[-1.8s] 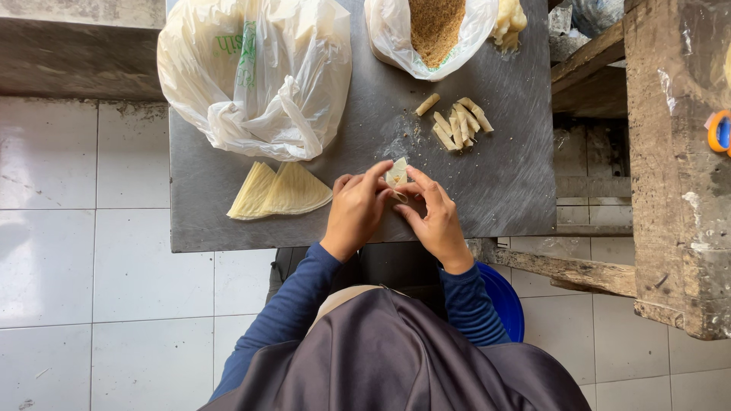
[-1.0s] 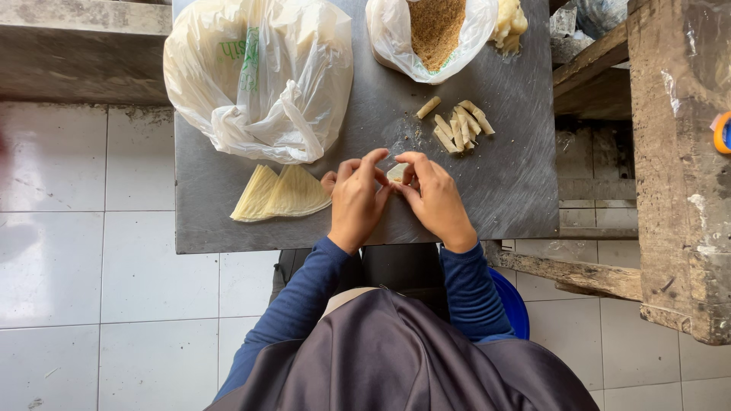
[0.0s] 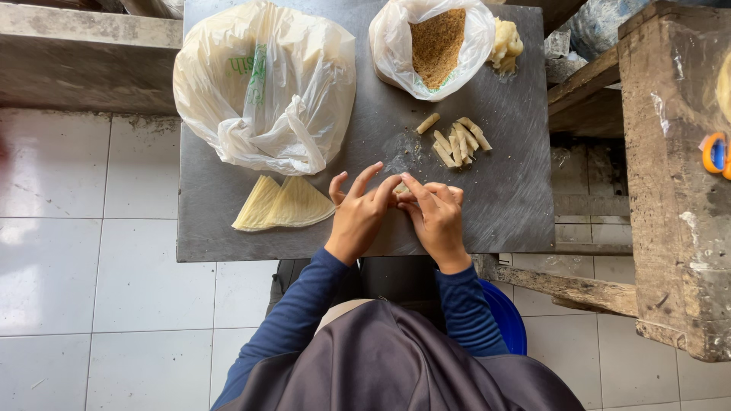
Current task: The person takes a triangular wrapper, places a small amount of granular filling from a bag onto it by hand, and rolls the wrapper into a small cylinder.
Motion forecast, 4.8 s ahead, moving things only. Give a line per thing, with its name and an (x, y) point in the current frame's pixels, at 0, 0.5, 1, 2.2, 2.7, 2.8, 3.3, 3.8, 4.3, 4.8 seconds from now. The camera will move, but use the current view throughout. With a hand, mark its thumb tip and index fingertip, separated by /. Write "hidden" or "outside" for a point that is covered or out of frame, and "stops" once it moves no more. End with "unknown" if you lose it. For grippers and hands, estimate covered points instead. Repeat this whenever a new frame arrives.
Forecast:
thin triangular pastry wrapper: (401, 190) (398, 180) (397, 184) hidden (479, 163) stops
small stack of triangular wrappers: (300, 203) (300, 203) (300, 203) (305, 203) (362, 203) (384, 200) (376, 209) (307, 203) stops
left hand: (385, 196)/(394, 178) (391, 184)/(387, 160) (390, 192)/(387, 170) (293, 202)/(278, 176) (354, 199)/(346, 182) (369, 192)/(361, 175) (360, 201)/(355, 189) (293, 191)/(287, 174) (368, 238)/(378, 214) (368, 239)/(378, 217)
right hand: (400, 201)/(405, 175) (399, 183)/(425, 147) (401, 188)/(420, 158) (456, 162)/(463, 139) (479, 168)/(489, 150) (433, 188)/(441, 165) (403, 199)/(401, 176) (394, 208)/(396, 182) (399, 201)/(368, 187) (402, 186)/(384, 166)

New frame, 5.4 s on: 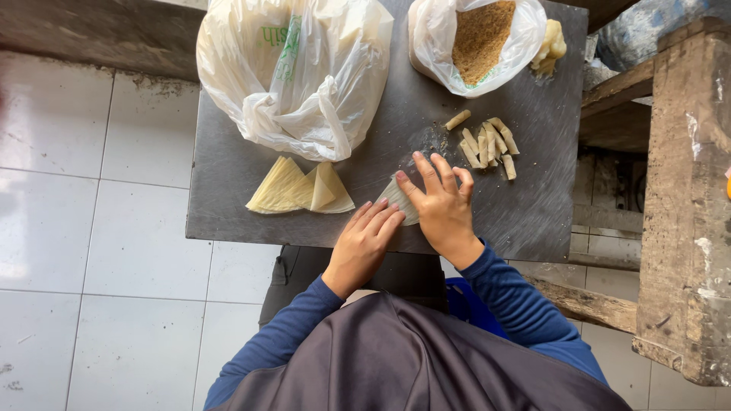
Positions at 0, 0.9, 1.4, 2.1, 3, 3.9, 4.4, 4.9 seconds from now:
pinch of brown granular filling: hidden hidden hidden (405, 191) (397, 208) hidden hidden hidden
left hand: (387, 232)/(399, 212) (381, 215)/(377, 191) (382, 210)/(379, 184) (377, 214)/(363, 187) (389, 215)/(383, 189) (395, 226)/(398, 204) (396, 221)/(399, 199) (398, 211)/(398, 186)
right hand: (412, 192)/(400, 173) (456, 73)/outside (464, 57)/(466, 7) (407, 192)/(396, 153) (419, 207)/(415, 184) (404, 214)/(416, 186) (403, 212)/(407, 188) (402, 207)/(405, 180)

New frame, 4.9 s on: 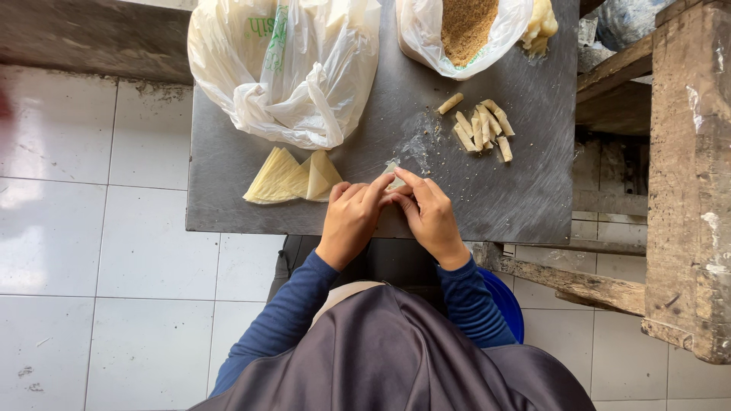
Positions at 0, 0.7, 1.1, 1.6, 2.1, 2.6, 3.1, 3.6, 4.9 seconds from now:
small stack of triangular wrappers: (322, 176) (322, 176) (322, 176) (322, 176) (322, 176) (319, 180) (327, 179) (387, 198) (304, 181)
thin triangular pastry wrapper: (393, 179) (397, 178) (394, 176) (391, 167) (390, 162) (384, 155) (516, 137) stops
thin triangular pastry wrapper: hidden hidden hidden hidden hidden hidden hidden (391, 203) (392, 178)
left hand: (391, 199)/(389, 173) (387, 189)/(388, 167) (384, 190)/(387, 168) (389, 168)/(373, 141) (370, 154)/(359, 122) (313, 186)/(279, 153) (320, 183)/(296, 149) (379, 208)/(369, 168) (403, 219)/(406, 183)
right hand: (394, 194)/(396, 167) (395, 190)/(402, 161) (395, 190)/(398, 162) (394, 166)/(413, 140) (407, 155)/(420, 132) (395, 153)/(391, 131) (515, 139)/(529, 116) (391, 183)/(406, 149) (433, 171)/(410, 145)

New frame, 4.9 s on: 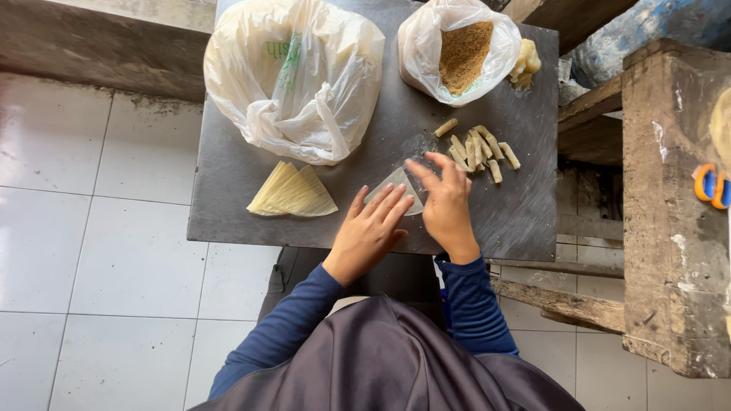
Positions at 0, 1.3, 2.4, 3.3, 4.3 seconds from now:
left hand: (403, 232)/(407, 198) (405, 233)/(406, 205) (405, 232)/(406, 204) (404, 233)/(404, 206) (376, 206)/(372, 177)
right hand: (431, 187)/(411, 162) (432, 171)/(414, 153) (451, 177)/(422, 165) (408, 183)/(399, 166) (439, 69)/(445, 23)

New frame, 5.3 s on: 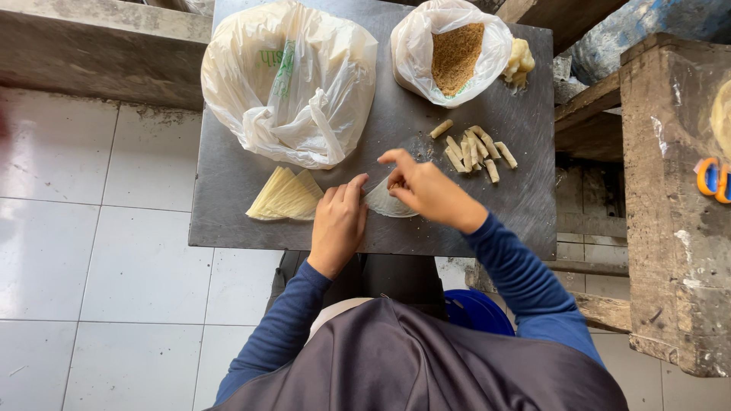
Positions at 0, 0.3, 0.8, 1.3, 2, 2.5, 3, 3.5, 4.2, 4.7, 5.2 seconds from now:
thin triangular pastry wrapper: (387, 200) (387, 200) (387, 200) (402, 194) (399, 191) (400, 188) (397, 182) (399, 179) (398, 179) (397, 187) (399, 197)
left hand: (364, 204)/(363, 176) (367, 198)/(367, 175) (376, 198)/(374, 172) (385, 204)/(392, 182) (388, 200)/(393, 180) (392, 197)/(396, 172) (391, 193)/(392, 165) (390, 187)/(385, 157) (390, 188)/(390, 165) (389, 188)/(388, 167) (390, 201)/(390, 182)
right hand: (391, 190)/(385, 159) (389, 201)/(380, 175) (411, 197)/(403, 175) (414, 206)/(418, 182) (394, 216)/(404, 181) (399, 207)/(405, 173) (399, 194)/(402, 168) (401, 186)/(422, 154) (400, 186)/(412, 158) (401, 189)/(413, 161) (401, 202)/(410, 173)

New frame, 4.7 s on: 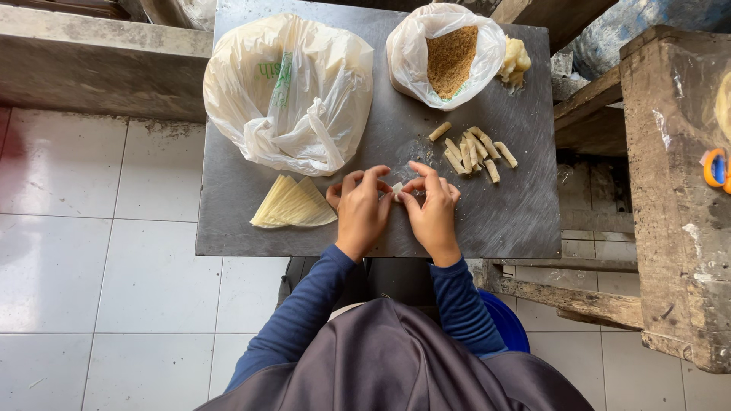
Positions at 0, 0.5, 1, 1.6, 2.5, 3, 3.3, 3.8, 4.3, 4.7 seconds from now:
thin triangular pastry wrapper: (396, 192) (398, 201) (386, 194) (506, 162) (488, 168) (493, 167) stops
thin triangular pastry wrapper: hidden hidden hidden (306, 206) (313, 197) (397, 192) (403, 195) stops
left hand: (389, 193)/(388, 172) (390, 206)/(390, 186) (376, 182)/(365, 151) (286, 211)/(264, 184) (320, 209)/(320, 185) (419, 219)/(432, 198) (420, 234)/(431, 213) (410, 239)/(413, 215) (411, 240)/(412, 216) (409, 237)/(408, 218)
right hand: (401, 194)/(412, 165) (401, 206)/(409, 177) (401, 179)/(419, 152) (477, 155)/(484, 137) (502, 161)/(516, 142) (466, 180)/(472, 161) (448, 186)/(442, 166) (425, 193)/(401, 179) (419, 194)/(403, 175) (413, 195)/(398, 176)

